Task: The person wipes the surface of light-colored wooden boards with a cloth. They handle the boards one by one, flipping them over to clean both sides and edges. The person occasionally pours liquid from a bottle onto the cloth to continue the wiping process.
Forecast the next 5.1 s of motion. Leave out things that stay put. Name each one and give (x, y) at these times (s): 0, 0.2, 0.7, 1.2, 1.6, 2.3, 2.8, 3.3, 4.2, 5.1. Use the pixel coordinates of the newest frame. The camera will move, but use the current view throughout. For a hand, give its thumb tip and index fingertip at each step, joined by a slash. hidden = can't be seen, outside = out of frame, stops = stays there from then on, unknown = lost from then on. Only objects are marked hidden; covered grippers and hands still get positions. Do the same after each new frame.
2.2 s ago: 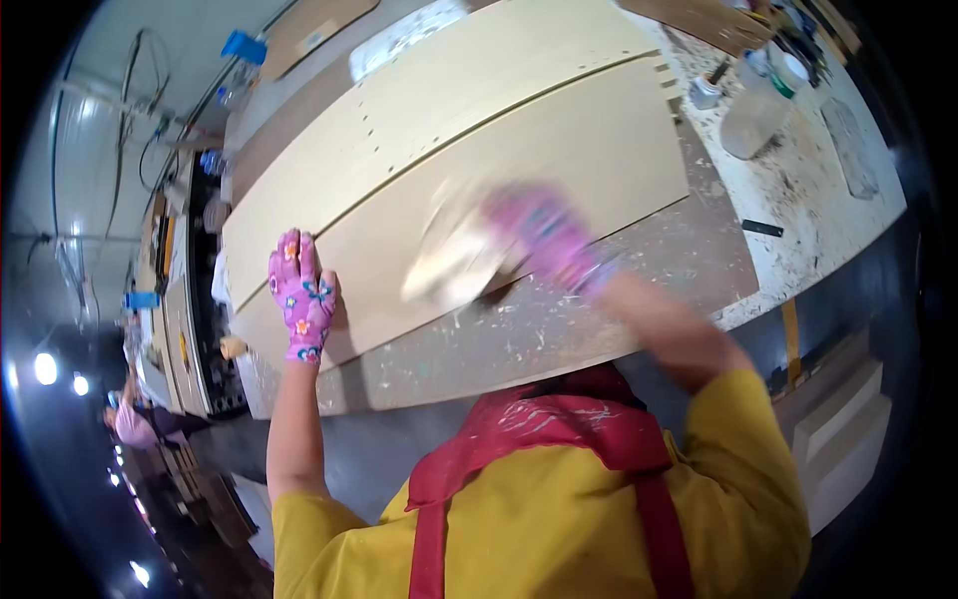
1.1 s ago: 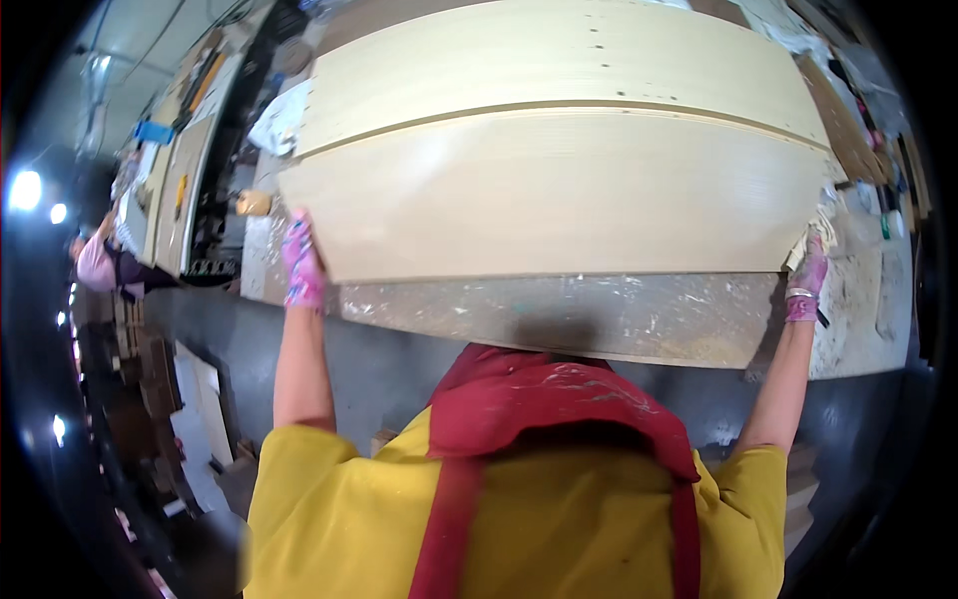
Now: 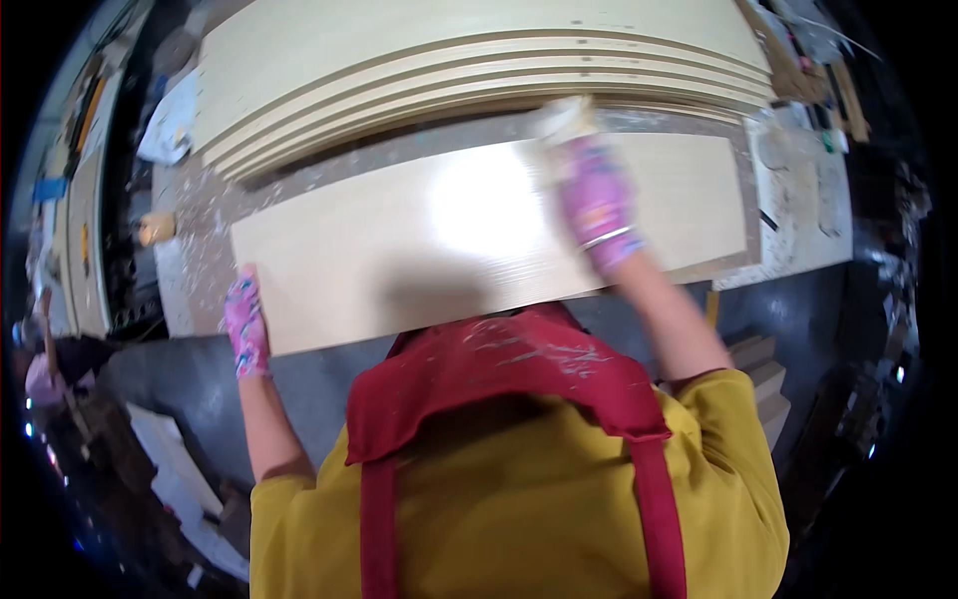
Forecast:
light wooden board: (501, 228) (503, 231) (497, 222) (507, 215) (515, 217) (510, 215) (510, 210) (529, 209) (522, 214) (570, 192)
off-white wiping cloth: (561, 132) (539, 174) (712, 122) (640, 115) (650, 118) (634, 119) (685, 117) (653, 111) (695, 124) (668, 222)
left hand: (244, 271)/(258, 277) (245, 276)/(260, 282) (235, 272)/(254, 276) (231, 277)/(253, 279) (232, 276)/(256, 280) (235, 271)/(258, 275) (233, 269)/(254, 274) (436, 204)/(440, 166) (432, 202)/(441, 163) (585, 208)/(601, 169)
right hand: (564, 173)/(565, 161) (552, 187)/(554, 167) (700, 133)/(703, 127) (639, 128)/(646, 117) (651, 145)/(658, 131) (650, 136)/(648, 121) (679, 125)/(683, 118) (654, 111)/(655, 114) (687, 136)/(685, 124) (703, 232)/(681, 209)

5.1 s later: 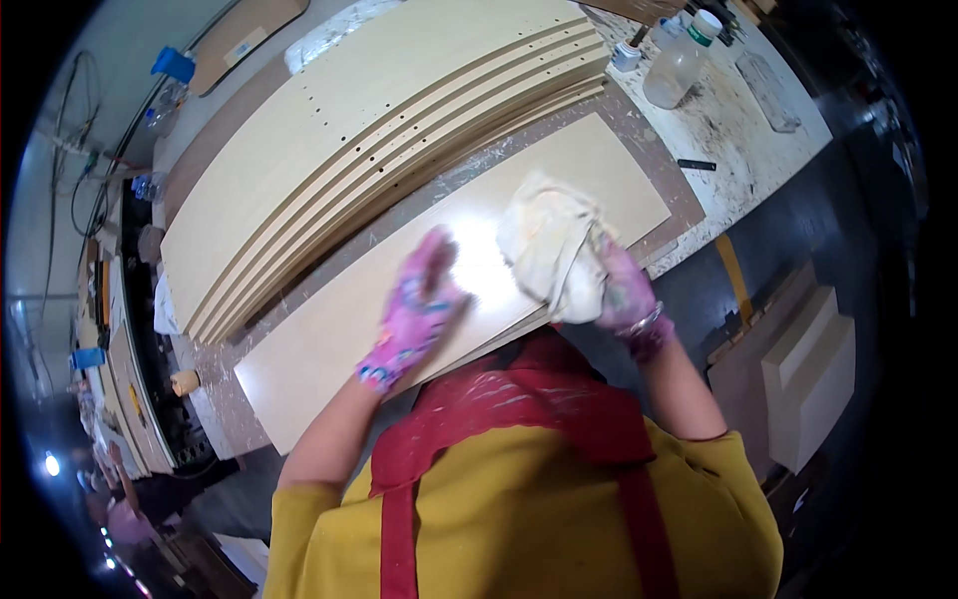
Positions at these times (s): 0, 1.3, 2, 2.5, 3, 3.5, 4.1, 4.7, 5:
off-white wiping cloth: (551, 244) (694, 19) (750, 129) (688, 191) (681, 199) (769, 124) (717, 151) (529, 155) (555, 134)
clear plastic bottle with green label: (678, 64) (678, 62) (664, 122) (671, 134) (662, 140) (706, 82) (683, 75) stops
left hand: (451, 277)/(443, 238) (547, 158)/(545, 149) (644, 139)/(678, 80) (629, 88)/(684, 88) (626, 89)/(674, 97) (690, 112)/(681, 66) (606, 123)/(587, 72) (392, 321)/(393, 286) (397, 320)/(396, 283)
right hand: (592, 235)/(562, 223) (692, 37)/(684, 5) (763, 145)/(754, 125) (720, 187)/(696, 165) (714, 200)/(691, 181) (751, 157)/(758, 137) (707, 186)/(725, 158) (532, 162)/(527, 139) (552, 153)/(551, 141)

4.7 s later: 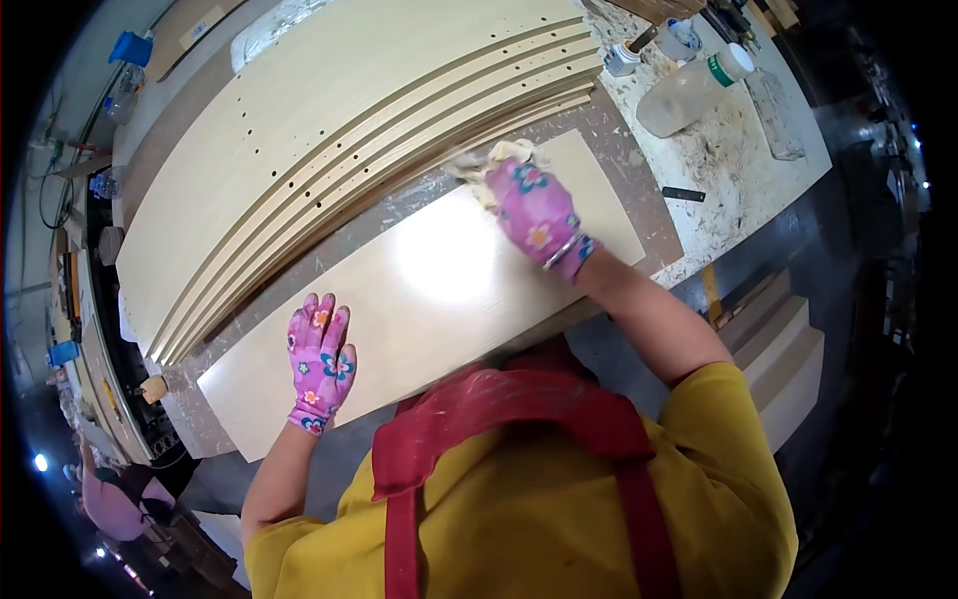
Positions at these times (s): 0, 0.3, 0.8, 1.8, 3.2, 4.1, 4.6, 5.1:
light wooden board: (427, 288) (411, 293) (404, 303) (401, 305) (425, 296) (406, 310) (412, 297) (385, 305)
off-white wiping cloth: (497, 168) (530, 142) (586, 121) (578, 122) (503, 153) (593, 187) (637, 235) (569, 236)
left hand: (344, 343)/(344, 308) (348, 343)/(347, 307) (349, 342)/(348, 307) (349, 344)/(347, 309) (229, 396)/(208, 382) (233, 394)/(212, 375) (230, 395)/(210, 377) (224, 391)/(205, 379)
right hand: (499, 177)/(497, 149) (524, 164)/(525, 149) (586, 138)/(589, 126) (559, 150)/(574, 141) (490, 181)/(493, 165) (533, 216)/(534, 199) (603, 260)/(616, 238) (547, 275)/(545, 258)

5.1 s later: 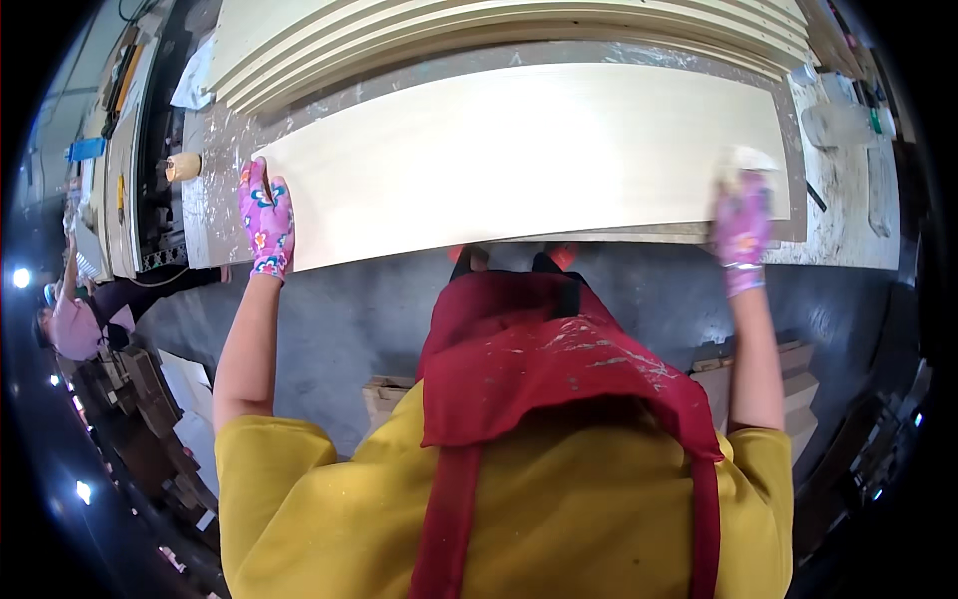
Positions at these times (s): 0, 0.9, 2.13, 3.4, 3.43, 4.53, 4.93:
light wooden board: (531, 153) (476, 159) (452, 166) (478, 161) (481, 159) (472, 158) (469, 161)
off-white wiping cloth: (745, 168) (324, 186) (432, 91) (348, 177) (342, 199) (361, 138) (383, 145)
right hand: (713, 193)/(717, 177) (356, 198)/(346, 179) (416, 128)/(427, 109) (364, 197)/(361, 169) (341, 220)/(332, 190) (360, 175)/(359, 152) (378, 172)/(383, 148)

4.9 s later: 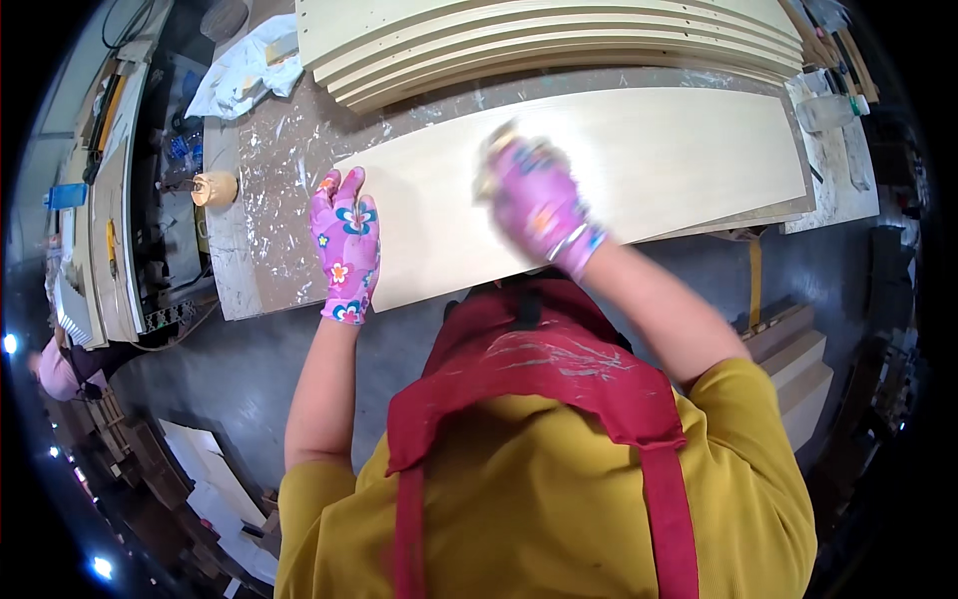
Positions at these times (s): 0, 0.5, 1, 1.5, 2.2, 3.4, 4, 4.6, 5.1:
light wooden board: (591, 172) (590, 173) (593, 172) (594, 176) (558, 176) (492, 156) (574, 172) (599, 202) (591, 201)
off-white wiping cloth: (501, 157) (655, 125) (651, 122) (433, 216) (340, 313) (350, 302) (647, 144) (373, 241) (525, 177)
left hand: (365, 201)/(356, 172) (504, 160)/(523, 142) (516, 162)/(525, 151) (398, 159)/(406, 127) (374, 140)/(385, 123) (540, 244)/(534, 191) (363, 316)/(384, 306) (413, 314)/(417, 302) (404, 290)/(424, 291)
right hand: (498, 186)/(501, 160) (639, 147)/(651, 127) (636, 147)/(649, 127) (462, 237)/(450, 221) (375, 330)/(357, 316) (385, 307)/(353, 306) (653, 144)/(659, 124) (423, 254)/(413, 243) (530, 218)/(522, 199)

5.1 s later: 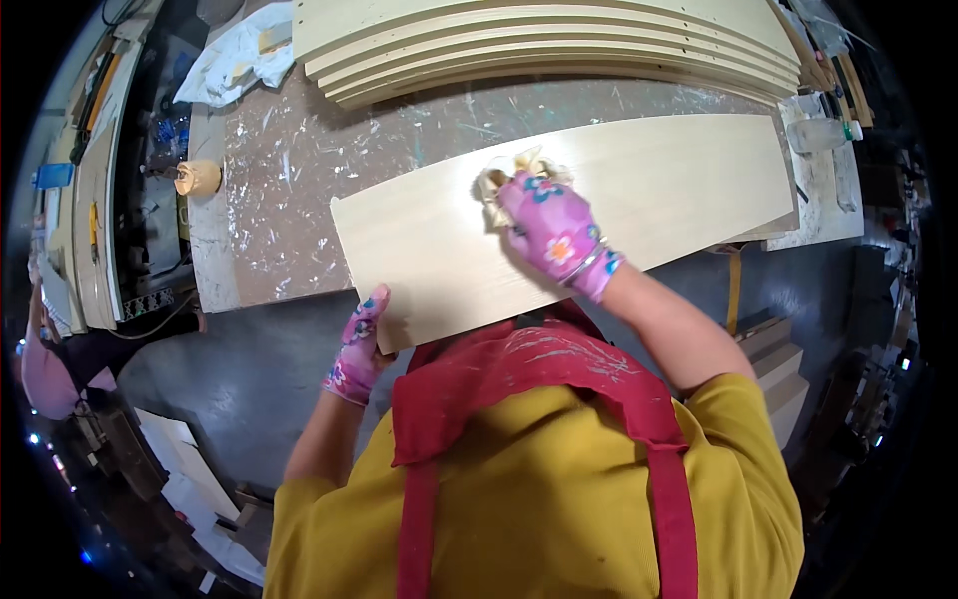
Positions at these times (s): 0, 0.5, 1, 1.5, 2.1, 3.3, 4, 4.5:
light wooden board: (576, 210) (583, 207) (575, 126) (550, 119) (586, 144) (666, 166) (682, 171) hidden
off-white wiping cloth: (512, 183) (661, 142) (768, 163) (812, 130) (263, 128) (807, 141) (835, 183) (794, 159)
left hand: (384, 289)/(403, 290) (376, 287)/(389, 290) (329, 197)/(331, 179) (364, 181)/(357, 150) (320, 186)/(333, 163) (452, 173)/(425, 131) (479, 170)/(446, 132) unknown
right hand: (514, 223)/(508, 204) (651, 159)/(659, 147) (776, 152)/(788, 156) (797, 154)/(813, 139) (282, 221)/(232, 189) (796, 178)/(801, 151) (817, 191)/(826, 181) (775, 173)/(784, 169)

